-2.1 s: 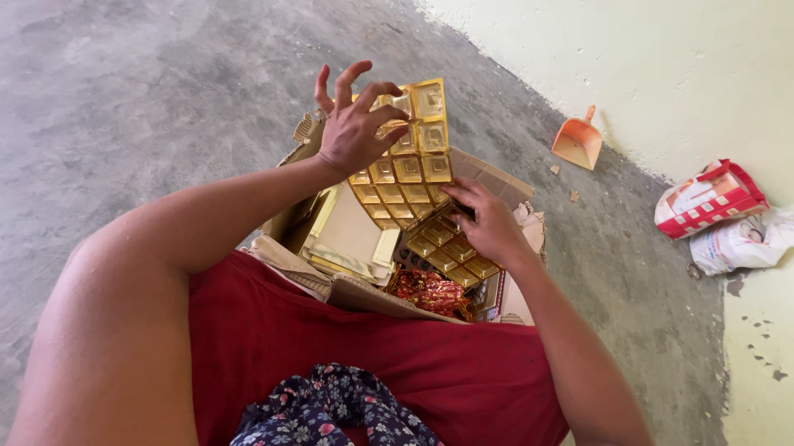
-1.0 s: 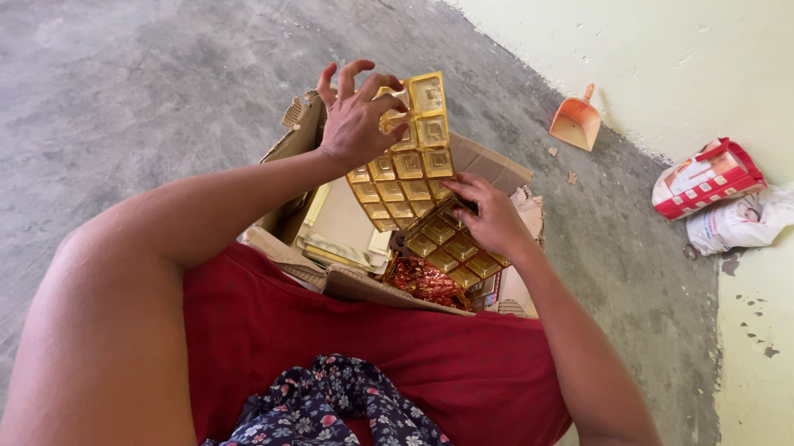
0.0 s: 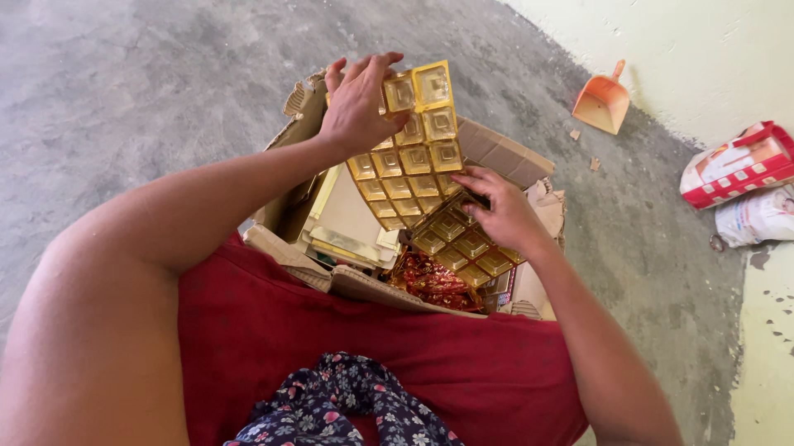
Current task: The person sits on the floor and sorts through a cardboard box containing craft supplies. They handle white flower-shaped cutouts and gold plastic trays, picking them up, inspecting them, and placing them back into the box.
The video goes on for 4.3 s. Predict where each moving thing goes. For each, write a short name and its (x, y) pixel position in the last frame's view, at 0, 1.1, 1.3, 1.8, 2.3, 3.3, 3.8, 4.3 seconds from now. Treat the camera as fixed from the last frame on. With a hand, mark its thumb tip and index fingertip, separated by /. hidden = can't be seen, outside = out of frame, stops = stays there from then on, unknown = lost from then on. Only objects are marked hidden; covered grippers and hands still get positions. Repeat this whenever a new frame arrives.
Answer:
large gold 24-cavity tray: (407, 149) (417, 144) (424, 125) (356, 201) (340, 191) stops
stack of gold nine-cavity trays: (465, 245) (459, 239) (460, 228) (458, 224) (456, 221) (459, 219) (461, 195) (442, 189)
left hand: (409, 117)/(400, 59) (357, 115)/(355, 92) (377, 133)/(373, 90) (329, 170)/(330, 153) (319, 205)/(311, 163) (350, 223)/(335, 180) (407, 197)/(420, 171) (415, 191)/(415, 179)
right hand: (464, 210)/(453, 176) (461, 204)/(458, 169) (466, 196)/(462, 165) (464, 193)/(458, 160) (461, 194)/(454, 160) (468, 189)/(465, 156) (490, 165)/(488, 146) (472, 183)/(484, 156)

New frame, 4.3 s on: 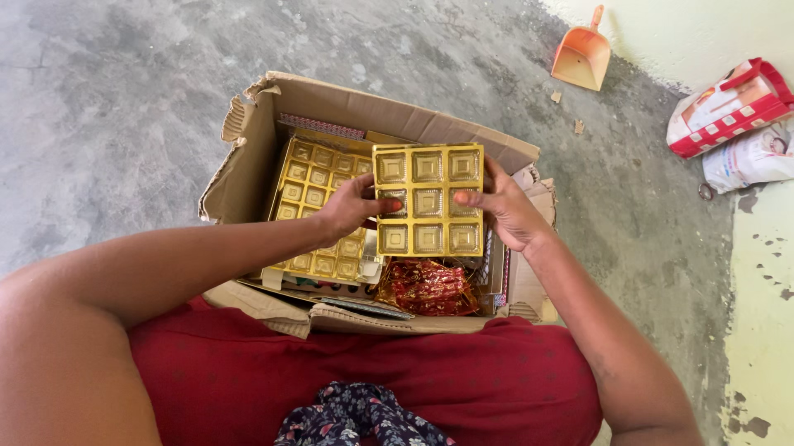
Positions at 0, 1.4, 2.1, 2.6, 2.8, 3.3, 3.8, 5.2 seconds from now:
stack of gold nine-cavity trays: (428, 201) (426, 187) (426, 187) (430, 205) (431, 199) (460, 184) (431, 189) (398, 276)
left hand: (399, 207)/(397, 189) (389, 221)/(389, 167) (390, 218)/(390, 175) (398, 205)/(395, 198) (399, 195)/(396, 194) (392, 146)/(405, 181) (393, 202)/(392, 171) (350, 287)/(359, 270)
right hand: (461, 196)/(470, 156) (450, 218)/(450, 176) (452, 228)/(452, 181) (459, 209)/(460, 179) (461, 207)/(465, 173) (484, 196)/(498, 170) (536, 173)/(493, 154) (415, 256)/(410, 228)

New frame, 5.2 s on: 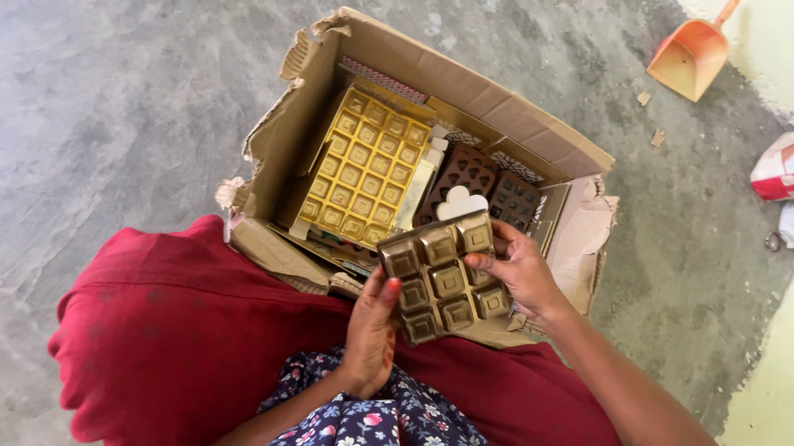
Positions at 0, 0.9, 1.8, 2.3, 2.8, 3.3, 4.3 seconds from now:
stack of gold nine-cavity trays: (444, 278) (439, 250) (418, 233) (528, 153) (508, 143) (506, 147) outside
left hand: (394, 279)/(405, 261) (370, 294)/(383, 258) (413, 277)/(396, 227) (510, 206)/(490, 128) (498, 206)/(471, 129) (494, 216)/(474, 131) (354, 56)/outside
right hand: (468, 260)/(467, 227) (464, 288)/(471, 275) (443, 320)/(442, 300) (508, 257)/(509, 241) (494, 235)/(490, 223) (498, 230)/(493, 227) (484, 207)/(481, 209)

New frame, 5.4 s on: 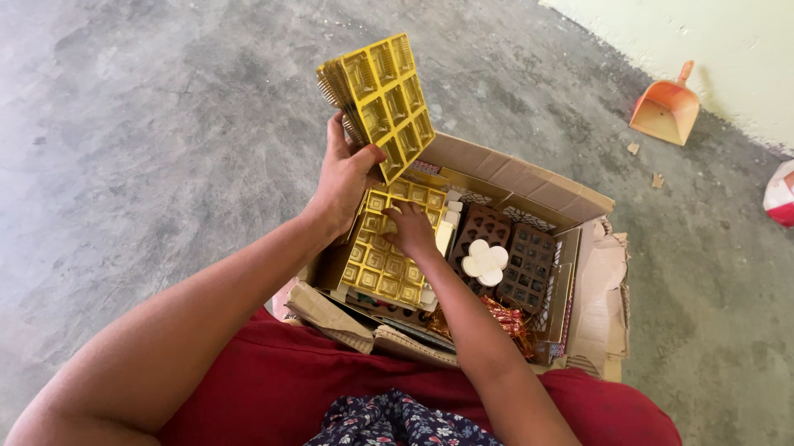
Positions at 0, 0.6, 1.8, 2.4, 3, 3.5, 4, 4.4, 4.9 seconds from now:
stack of gold nine-cavity trays: (381, 107) (382, 119) (423, 175) (417, 174) (381, 125) (375, 122) (380, 132) (375, 135) (369, 132)
small thin gold tray: hidden hidden hidden (434, 177) (414, 219) (380, 260) stops
left hand: (378, 153)/(353, 107) (378, 162)/(357, 117) (415, 172)/(408, 156) (431, 183)/(410, 163) (370, 122)/(365, 111) (362, 122)/(357, 112) (366, 131)/(359, 122) (361, 134)/(354, 122) (352, 131)/(348, 121)
right hand: (384, 239)/(383, 210) (387, 230)/(383, 207) (457, 159)/(454, 159) (463, 158)/(457, 159) (443, 213)/(444, 216) (405, 240)/(415, 238) (376, 264)/(370, 227) (370, 285)/(354, 245) (368, 284)/(357, 244)

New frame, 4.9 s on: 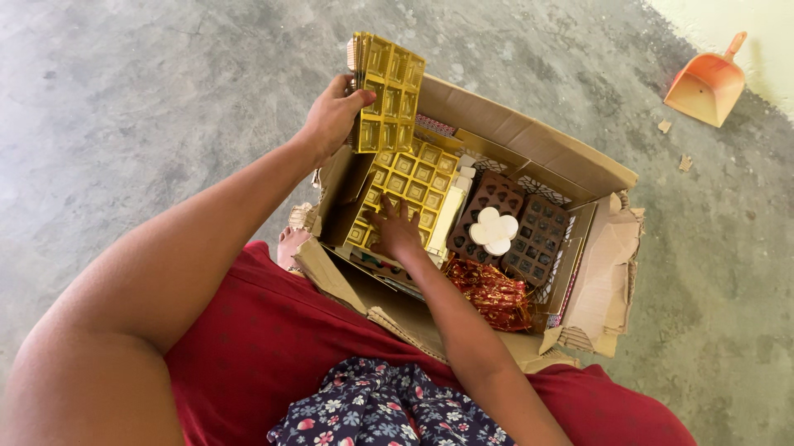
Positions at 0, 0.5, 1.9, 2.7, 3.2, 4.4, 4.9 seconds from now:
stack of gold nine-cavity trays: (387, 94) (409, 83) (416, 92) (424, 140) (430, 144) (433, 141) (480, 125)
left hand: (369, 92)/(366, 81) (390, 88)/(385, 75) (396, 93)/(390, 78) (401, 132)/(405, 121) (408, 128)/(416, 125) (418, 124)/(417, 120) (400, 171)/(383, 143)
right hand: (373, 254)/(365, 213) (354, 217)/(367, 168) (365, 189)/(365, 165) (459, 142)/(466, 135) (467, 147)/(472, 140) (459, 150)/(463, 144) (497, 149)/(498, 141)

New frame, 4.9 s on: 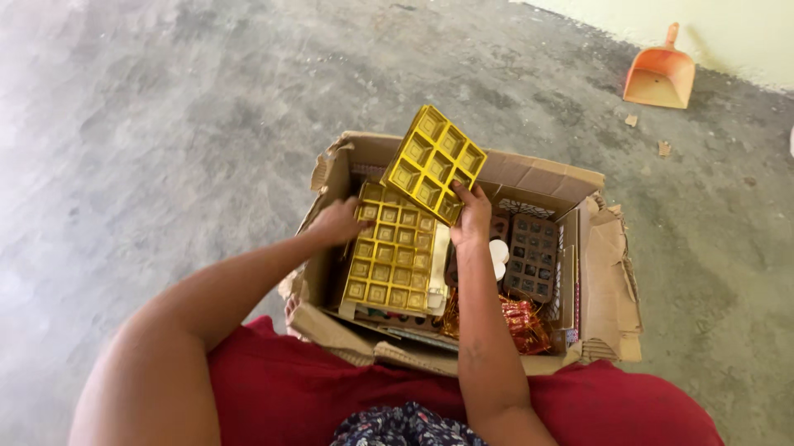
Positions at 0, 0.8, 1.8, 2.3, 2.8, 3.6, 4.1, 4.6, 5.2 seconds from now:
large gold 24-cavity tray: (393, 248) (393, 248) (393, 248) (393, 248) (396, 251) (395, 252) (401, 255) (397, 247) (408, 255)
stack of gold nine-cavity trays: (435, 165) (431, 147) (427, 151) (433, 151) stops
left hand: (376, 223)/(358, 201) (350, 254)/(350, 222) (353, 208)/(349, 206) (375, 265)/(371, 251) (330, 306)/(353, 278) (337, 322)/(359, 283) (370, 309)/(390, 277) (396, 279)/(368, 246) (394, 263)/(370, 236)
right hand: (457, 182)/(458, 173) (457, 169)/(458, 158) (454, 168)/(455, 157) (459, 166)/(460, 154) stops

